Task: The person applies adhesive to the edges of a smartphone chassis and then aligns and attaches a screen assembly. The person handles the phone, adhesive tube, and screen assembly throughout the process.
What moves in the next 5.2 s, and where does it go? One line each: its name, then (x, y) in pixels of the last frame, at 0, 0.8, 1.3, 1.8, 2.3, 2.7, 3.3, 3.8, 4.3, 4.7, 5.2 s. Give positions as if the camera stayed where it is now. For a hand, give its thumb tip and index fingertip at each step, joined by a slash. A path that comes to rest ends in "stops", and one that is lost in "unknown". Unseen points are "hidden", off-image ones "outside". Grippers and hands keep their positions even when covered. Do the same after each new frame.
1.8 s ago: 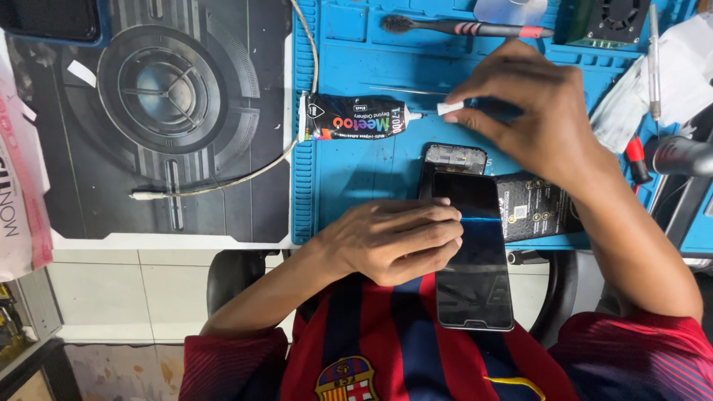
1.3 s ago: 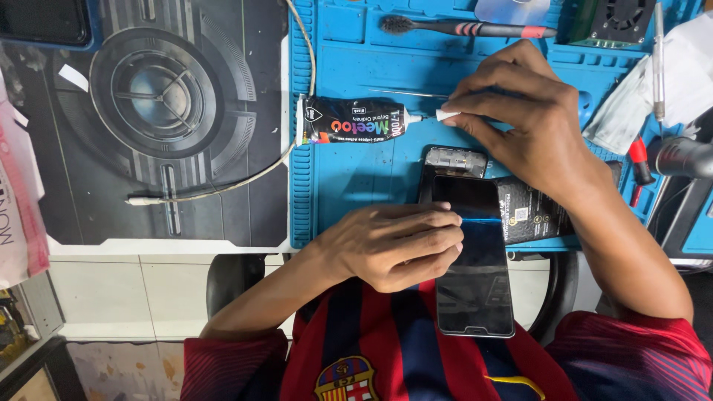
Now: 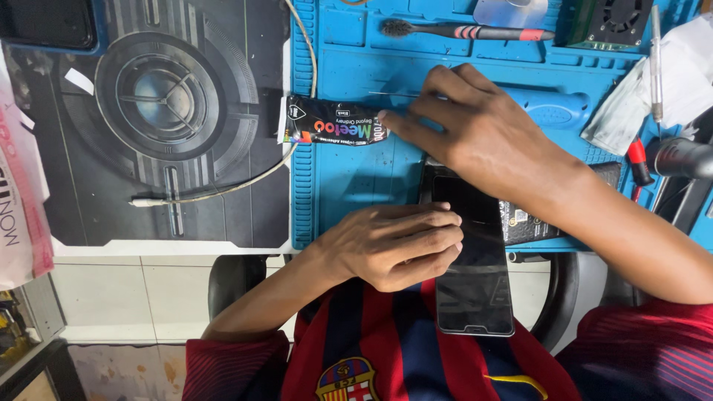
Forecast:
blue rotary tool: (540, 109) (540, 109) (540, 109) (540, 109) (540, 109) (538, 72) (498, 3) (513, 0) stops
right hand: (430, 146)/(391, 112) (412, 142)/(391, 109) (413, 139)/(384, 106) (469, 153)/(436, 131) (473, 145)/(449, 123) (487, 113)/(480, 92) (489, 40)/(485, 4) (469, 116)/(452, 115) (466, 133)/(421, 160) (471, 128)/(423, 147) (473, 137)/(426, 147)

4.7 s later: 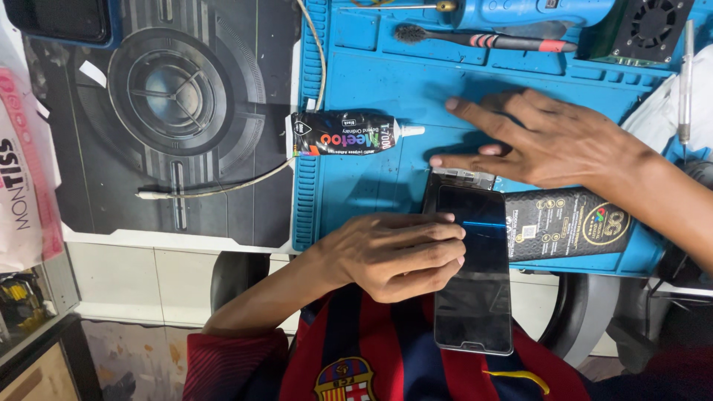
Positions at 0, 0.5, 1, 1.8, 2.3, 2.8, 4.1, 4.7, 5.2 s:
right hand: (481, 140)/(431, 158) (483, 149)/(433, 157) (487, 143)/(435, 153) (501, 153)/(451, 150) (500, 173)/(449, 153) (501, 202)/(442, 162) (521, 225)/(467, 160) (541, 221)/(488, 152) (544, 228)/(491, 152)

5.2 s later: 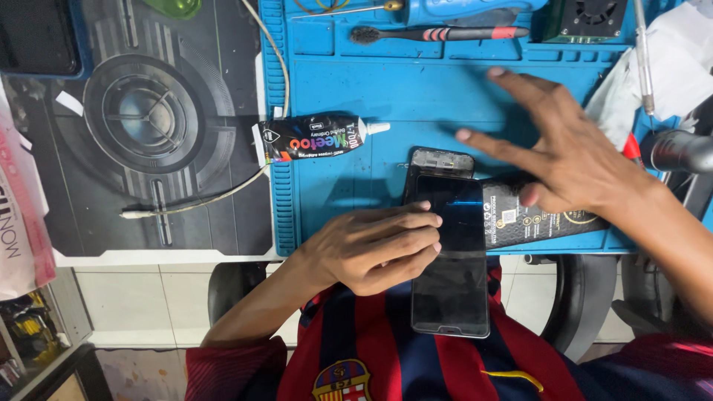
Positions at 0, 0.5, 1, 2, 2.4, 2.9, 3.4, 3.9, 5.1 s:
smartphone chassis: (440, 167) (440, 167) (440, 167) (440, 167) (440, 167) (440, 167) (440, 167) (440, 167) (457, 168)
right hand: (516, 210)/(462, 142) (514, 218)/(462, 152) (510, 220)/(458, 152) (521, 218)/(474, 148) (527, 217)/(482, 145) (522, 221)/(482, 155) (511, 231)/(478, 162) (518, 236)/(487, 161) (526, 243)/(485, 143)

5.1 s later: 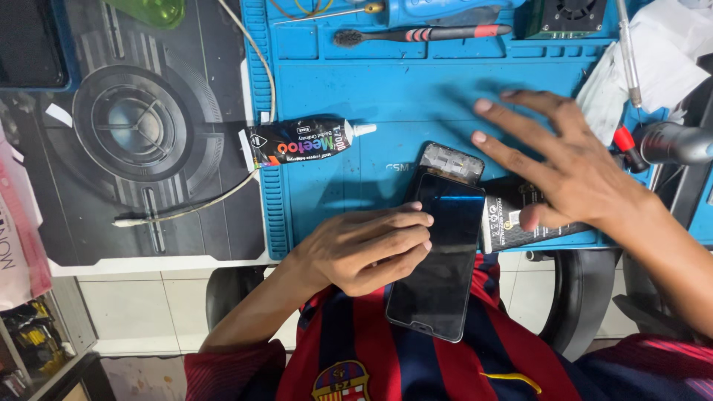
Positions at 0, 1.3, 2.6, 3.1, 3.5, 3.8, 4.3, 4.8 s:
phone screen assembly: (437, 256) (440, 254) (492, 191) (545, 147) (558, 130) (564, 126) (576, 118) (557, 106)
smartphone chassis: (449, 166) (458, 174) (440, 212) stops
left hand: (423, 247)/(422, 245) (429, 249)/(429, 243) (487, 189)/(497, 179) (507, 157)/(514, 133) (519, 148)/(514, 128) (523, 142)/(516, 123) (537, 137)/(527, 117) (529, 127)/(521, 104)
right hand: (517, 238)/(472, 140) (520, 276)/(504, 178) (612, 202)/(611, 205) (596, 149)/(596, 154) (585, 145)/(596, 151) (590, 152)/(594, 144) (590, 162)/(629, 110) (549, 133)/(607, 79)

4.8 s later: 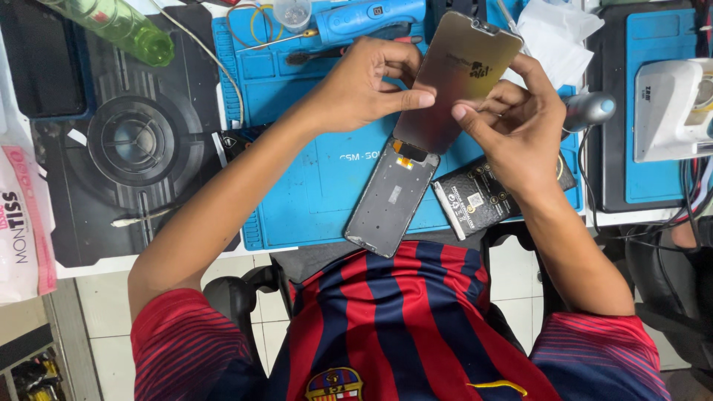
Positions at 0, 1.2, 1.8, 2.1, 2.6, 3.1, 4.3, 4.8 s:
phone screen assembly: (457, 85) (439, 71) (370, 76) (370, 79) (366, 73) (378, 74) (383, 68) (382, 69)
left hand: (432, 104)/(428, 89) (351, 258)/(375, 121) (381, 231)/(295, 97) (378, 72)/(352, 19) (376, 55)/(363, 15) (390, 55)/(380, 24) (396, 52)/(389, 30) (397, 51)/(388, 30)
right hand: (460, 109)/(495, 57) (447, 90)/(470, 40) (396, 94)/(403, 24) (395, 98)/(401, 30) (431, 39)/(436, 43) (447, 15)/(437, 12) (435, 12)/(423, 24) (431, 18)/(423, 20)

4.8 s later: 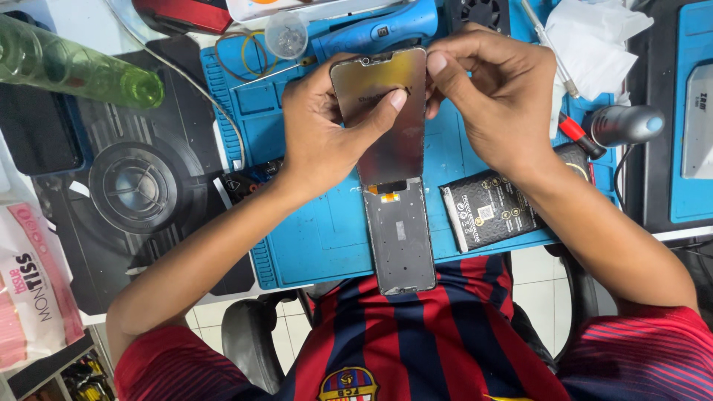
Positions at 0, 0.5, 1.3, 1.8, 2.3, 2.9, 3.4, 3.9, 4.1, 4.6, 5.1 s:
right hand: (434, 60)/(426, 60) (429, 77)/(426, 60) (434, 69)/(425, 62) (436, 93)/(428, 67) (433, 78)/(425, 74) (438, 97)/(427, 76) (435, 95)/(429, 79) (437, 119)/(428, 85) (439, 119)/(426, 98) (434, 107)/(424, 99) (434, 123)/(424, 108)

